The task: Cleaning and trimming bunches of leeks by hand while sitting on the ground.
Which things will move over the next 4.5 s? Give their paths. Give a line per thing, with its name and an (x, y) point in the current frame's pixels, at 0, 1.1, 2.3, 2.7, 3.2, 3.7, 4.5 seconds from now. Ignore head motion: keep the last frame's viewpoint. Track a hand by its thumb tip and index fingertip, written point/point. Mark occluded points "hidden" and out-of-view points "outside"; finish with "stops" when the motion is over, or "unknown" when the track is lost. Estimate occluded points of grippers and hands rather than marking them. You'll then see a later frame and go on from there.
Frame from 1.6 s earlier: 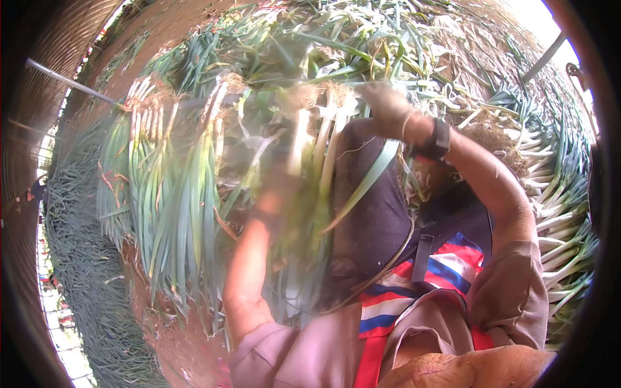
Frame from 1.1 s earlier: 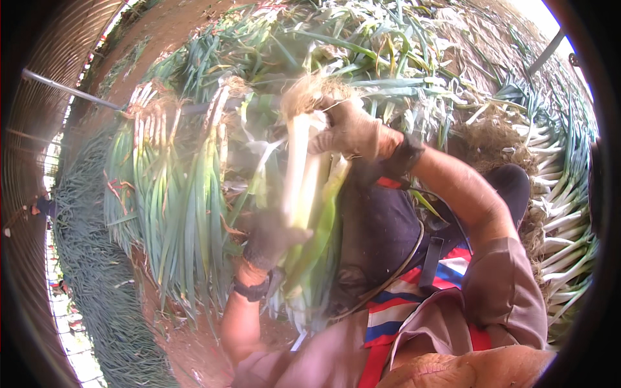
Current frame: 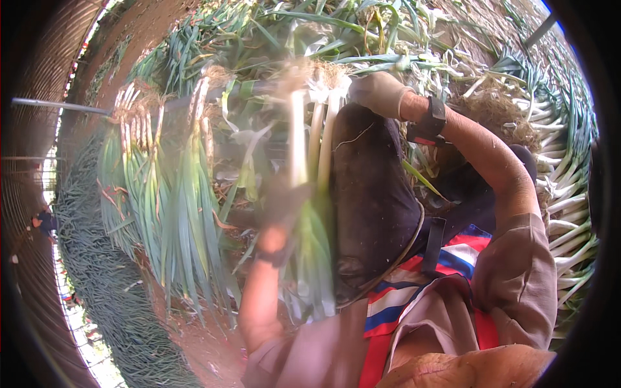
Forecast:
bunch of peeled leeks: (307, 184) (366, 189) (374, 188) (378, 191) (370, 191) (395, 194) hidden
left hand: (313, 185)/(303, 178) (362, 225)/(346, 207) (359, 230)/(348, 217) (363, 230)/(354, 220) (365, 220)/(347, 205) (368, 254)/(366, 219) (504, 206)/(509, 179)
right hand: (372, 101)/(363, 98) (446, 46)/(453, 45) (390, 64)/(389, 54) (388, 72)/(403, 66) (475, 22)/(474, 14) (386, 220)/(371, 212) (512, 384)/(510, 386)

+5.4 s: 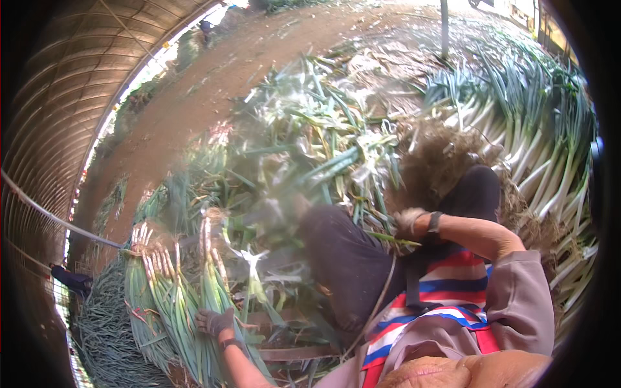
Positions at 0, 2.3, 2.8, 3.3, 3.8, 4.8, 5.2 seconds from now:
bunch of leeks with roots: (215, 306) (271, 296) (276, 269) (276, 272) (282, 275) (289, 271) (280, 273)
air gun with hose: hidden (319, 292) (315, 288) (317, 293) (317, 289) (310, 266) (313, 292)
left hand: (229, 311)/(195, 311) (334, 321)/(328, 311) (285, 267)/(277, 268) (296, 273)/(278, 269) (303, 278)/(292, 276) (319, 293)/(315, 291) (288, 276)/(287, 276)
right hand: (400, 239)/(403, 232) (317, 310)/(316, 306) (317, 315)/(316, 309) (321, 322)/(324, 314) (321, 323)/(320, 313) (308, 293)/(311, 289) (320, 322)/(321, 312)

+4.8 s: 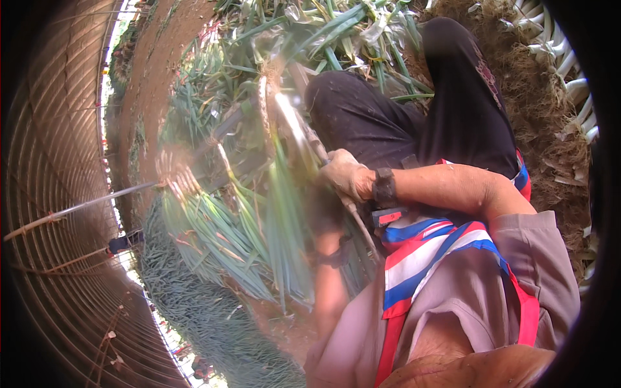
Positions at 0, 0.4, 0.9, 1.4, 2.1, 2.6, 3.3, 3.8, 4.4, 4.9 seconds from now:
bunch of leeks with roots: (296, 160) (287, 164) (296, 172) (295, 181) (290, 175) (290, 173) (284, 173) (298, 162) (289, 175) (292, 172)
air gun with hose: (319, 150) (323, 183) (332, 170) (326, 198) (326, 188) (327, 191) (329, 193) (310, 192) (317, 192) (324, 186)
left hand: (335, 181)/(332, 177) (297, 166)/(298, 164) (334, 179)/(332, 177) (312, 210)/(315, 208) (303, 193)/(300, 191) (319, 199)/(317, 196) (271, 187)/(294, 181) (250, 181)/(266, 169) (276, 170)/(275, 174) (298, 180)/(293, 179)
right hand: (320, 184)/(325, 177) (333, 220)/(337, 206) (335, 205)/(338, 193) (338, 231)/(342, 217) (334, 223)/(340, 211) (341, 226)/(347, 215) (351, 233)/(352, 223) (326, 225)/(328, 217) (329, 223)/(334, 210) (333, 221)/(339, 210)

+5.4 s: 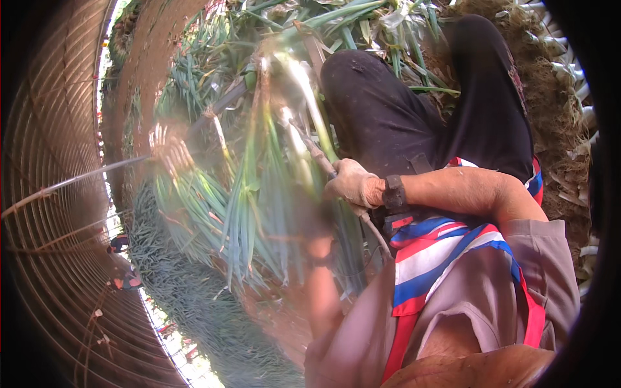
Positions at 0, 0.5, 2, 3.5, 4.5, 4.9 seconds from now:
bunch of leeks with roots: (299, 165) (299, 171) (302, 170) (284, 158) (286, 152) (292, 160)
air gun with hose: (322, 161) (320, 165) (325, 176) (314, 145) (319, 171) (318, 166)
left hand: (326, 206)/(324, 200) (313, 203)/(312, 194) (328, 214)/(314, 202) (299, 171)/(298, 168) (289, 151)/(276, 151) (306, 185)/(294, 186)
right hand: (324, 194)/(332, 184) (326, 196)/(332, 187) (336, 208)/(341, 199) (314, 170)/(318, 161) (325, 203)/(329, 194) (322, 197)/(327, 188)

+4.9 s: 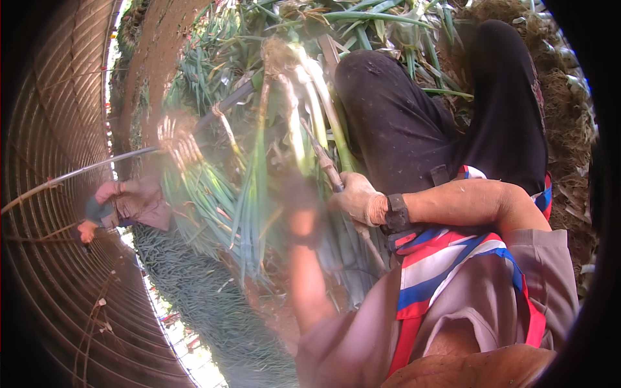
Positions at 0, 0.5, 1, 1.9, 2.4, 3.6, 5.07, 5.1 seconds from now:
bunch of leeks with roots: (302, 160) (303, 175) (299, 180) (260, 192) (315, 166) (307, 165) (305, 174) (305, 174)
air gun with hose: (329, 168) (314, 151) (319, 171) (312, 162) (346, 154) (320, 177) (312, 170) (315, 172)
left hand: (315, 185)/(304, 185) (317, 193)/(310, 195) (306, 196)/(302, 200) (273, 186)/(267, 193) (334, 173)/(332, 168) (297, 153)/(285, 153) (314, 201)/(314, 200) (314, 201)/(313, 200)
right hand: (332, 200)/(337, 191) (320, 190)/(325, 179) (329, 206)/(334, 197) (322, 202)/(327, 191) (338, 192)/(344, 184) (329, 212)/(337, 207) (313, 204)/(322, 199) (311, 204)/(322, 198)

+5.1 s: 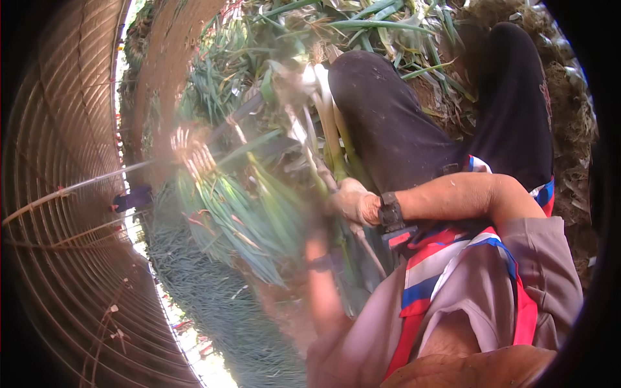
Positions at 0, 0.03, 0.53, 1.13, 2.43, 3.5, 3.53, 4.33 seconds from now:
bunch of leeks with roots: (318, 179) (318, 179) (311, 161) (314, 164) (320, 162) stops
air gun with hose: (325, 176) (327, 178) (306, 153) (318, 161) (326, 156) (327, 186) (325, 182) (325, 167)
single thin leek: (264, 179) (264, 179) (264, 179) (264, 179) (263, 172) (302, 163) (303, 162) (307, 174)
left hand: (328, 206)/(327, 205) (327, 206)/(326, 205) (326, 203)/(327, 204) (328, 205)/(329, 207) (271, 176)/(266, 178) (301, 166)/(291, 162) (301, 167)/(291, 162) (321, 175)/(320, 172)
right hand: (326, 208)/(335, 203) (325, 208)/(335, 203) (304, 173)/(310, 177) (315, 178)/(319, 182) (324, 183)/(332, 186) (330, 216)/(331, 211) (329, 213)/(331, 208) (321, 196)/(325, 190)

